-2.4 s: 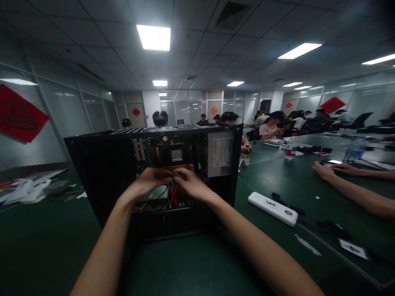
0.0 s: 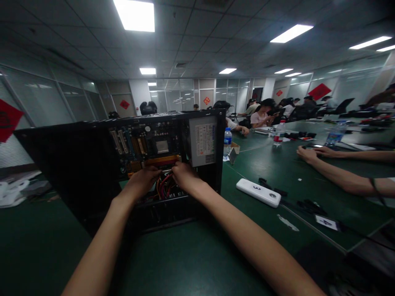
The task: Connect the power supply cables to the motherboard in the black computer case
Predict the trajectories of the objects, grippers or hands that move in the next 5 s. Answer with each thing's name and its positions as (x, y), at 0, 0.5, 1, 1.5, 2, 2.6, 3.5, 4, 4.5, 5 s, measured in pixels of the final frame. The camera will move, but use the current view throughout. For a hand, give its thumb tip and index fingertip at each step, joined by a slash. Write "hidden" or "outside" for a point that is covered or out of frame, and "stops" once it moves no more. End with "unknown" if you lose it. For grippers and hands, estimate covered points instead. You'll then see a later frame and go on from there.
right hand: (175, 175)/(174, 174) (173, 175)/(172, 174) (172, 175)/(171, 175) (173, 174)/(170, 175) (166, 174)/(163, 174) (166, 174)/(164, 173) (168, 170)/(169, 171) (169, 171)/(168, 171) (174, 174)/(172, 171) (173, 173)/(171, 174)

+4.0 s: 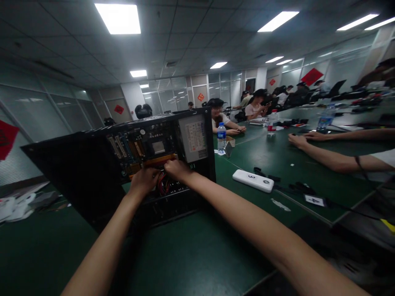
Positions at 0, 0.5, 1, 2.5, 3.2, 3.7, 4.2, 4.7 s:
black computer case: (139, 171) (139, 171) (139, 171) (149, 176) (129, 189) (100, 202) stops
multicolored power supply cable bundle: (162, 181) (164, 181) (164, 181) (156, 185) stops
left hand: (160, 173)/(161, 172) (160, 173)/(162, 173) (160, 173)/(161, 172) (149, 203)/(142, 208) (138, 193)/(131, 186) unknown

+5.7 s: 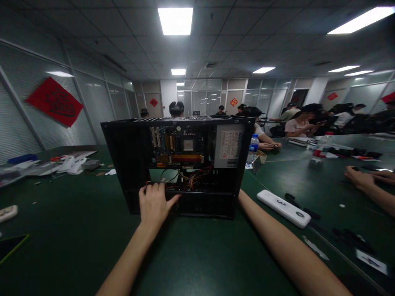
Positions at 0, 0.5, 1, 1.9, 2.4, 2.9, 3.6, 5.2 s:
left hand: (178, 194)/(164, 188) (178, 187)/(187, 177) (185, 182)/(185, 181) (186, 173)/(190, 165) (182, 169)/(187, 162) (185, 169)/(188, 170) stops

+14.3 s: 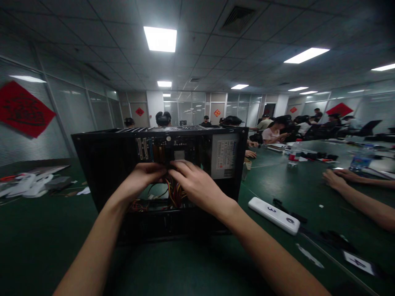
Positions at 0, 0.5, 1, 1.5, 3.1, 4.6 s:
left hand: (169, 172)/(170, 172) (173, 181)/(177, 172) (167, 189)/(170, 183) (175, 182)/(180, 176) (171, 184)/(174, 183) (173, 183)/(173, 181)
right hand: (178, 180)/(167, 174) (183, 180)/(175, 174) (183, 182)/(176, 177) (184, 182)/(178, 179) (186, 185)/(185, 186) (188, 189)/(184, 187)

